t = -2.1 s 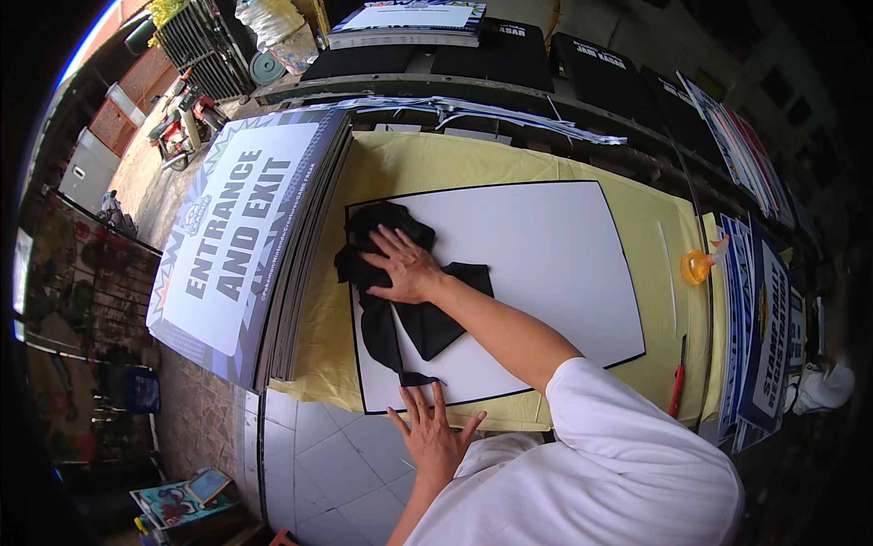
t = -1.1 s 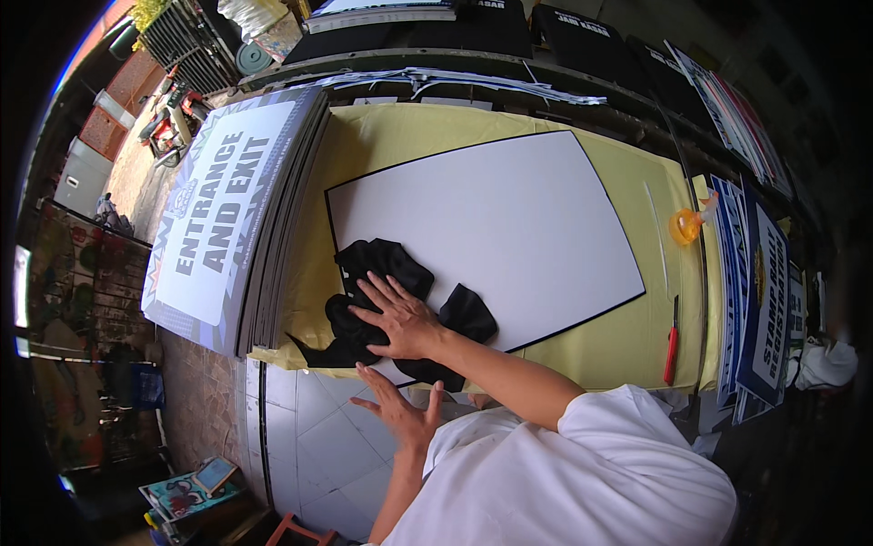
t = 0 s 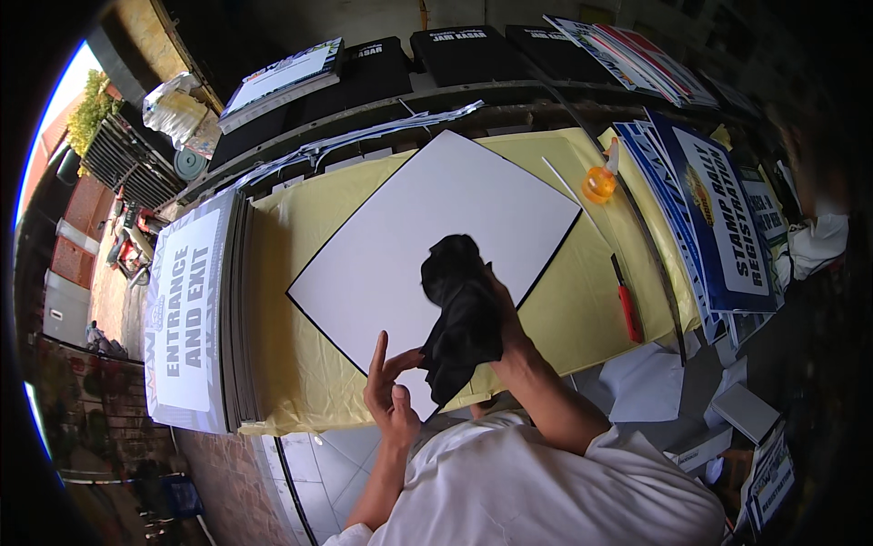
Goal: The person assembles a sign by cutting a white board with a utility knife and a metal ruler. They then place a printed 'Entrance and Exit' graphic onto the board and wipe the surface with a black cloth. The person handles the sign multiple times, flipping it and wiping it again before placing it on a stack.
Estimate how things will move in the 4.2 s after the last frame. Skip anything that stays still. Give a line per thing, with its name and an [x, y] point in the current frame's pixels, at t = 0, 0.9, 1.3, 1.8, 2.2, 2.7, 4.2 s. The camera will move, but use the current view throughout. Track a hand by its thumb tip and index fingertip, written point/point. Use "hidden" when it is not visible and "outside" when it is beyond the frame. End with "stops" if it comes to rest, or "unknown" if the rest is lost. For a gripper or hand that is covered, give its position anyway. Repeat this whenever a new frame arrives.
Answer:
black cloth: [460, 307] [443, 322] [559, 221] [519, 255] [436, 182] [451, 280] [656, 256]
left hand: [410, 370]/[387, 330] [387, 327]/[368, 303] [395, 331]/[373, 305] [392, 334]/[370, 306] [398, 336]/[373, 309] [403, 330]/[353, 306] [394, 291]/[357, 268]
right hand: [476, 262]/[444, 258] [416, 351]/[413, 323] [533, 219]/[550, 208] [481, 257]/[501, 233] [403, 189]/[419, 172] [423, 307]/[428, 293] [625, 273]/[644, 260]

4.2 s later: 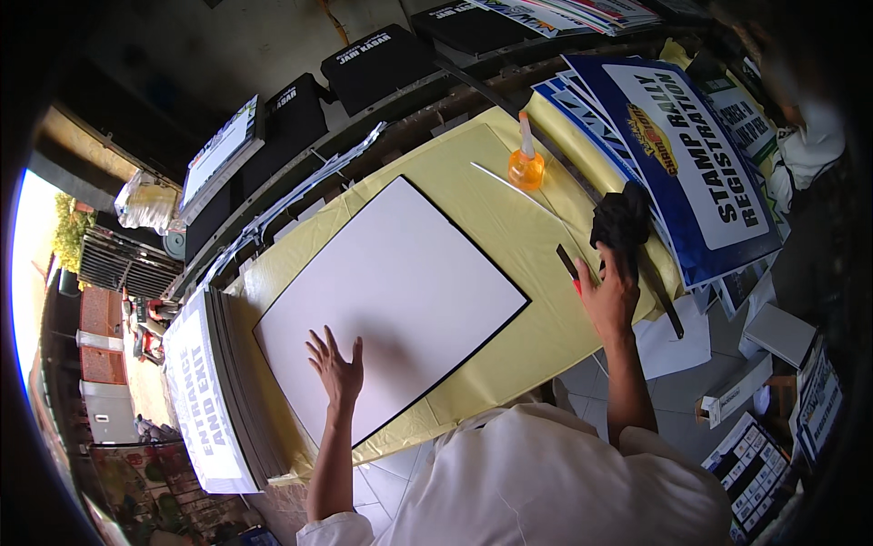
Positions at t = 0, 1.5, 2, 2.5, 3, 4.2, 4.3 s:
red utility knife: [574, 277] [482, 218] [469, 214] [467, 217] [469, 222] [503, 271] [504, 273]
left hand: [357, 340]/[321, 327] [440, 231]/[433, 217] [450, 210]/[441, 188] [451, 209]/[440, 186] [449, 208]/[440, 186] [464, 207]/[441, 183] [464, 206]/[441, 183]
right hand: [581, 263]/[601, 241] [473, 216]/[475, 194] [457, 210]/[458, 191] [461, 213]/[456, 188] [467, 220]/[459, 196] [496, 271]/[493, 245] [497, 273]/[494, 247]

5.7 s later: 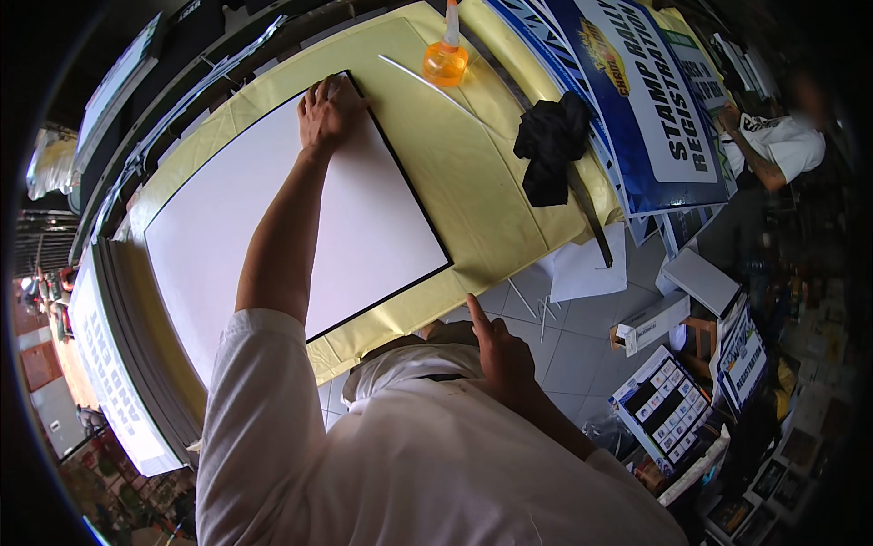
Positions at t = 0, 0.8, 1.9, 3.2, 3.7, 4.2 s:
red utility knife: [486, 330] [445, 196] [373, 118] [490, 319] [507, 231] [435, 75]
left hand: [364, 103]/[342, 77] [348, 105]/[337, 81] [353, 109]/[339, 83] [348, 97]/[341, 79] [387, 209]/[386, 195] [359, 202]/[351, 187]
right hand: [474, 333]/[473, 295] [439, 203]/[443, 165] [362, 110]/[360, 88] [479, 330]/[482, 290] [499, 237]/[506, 234] [404, 108]/[447, 88]

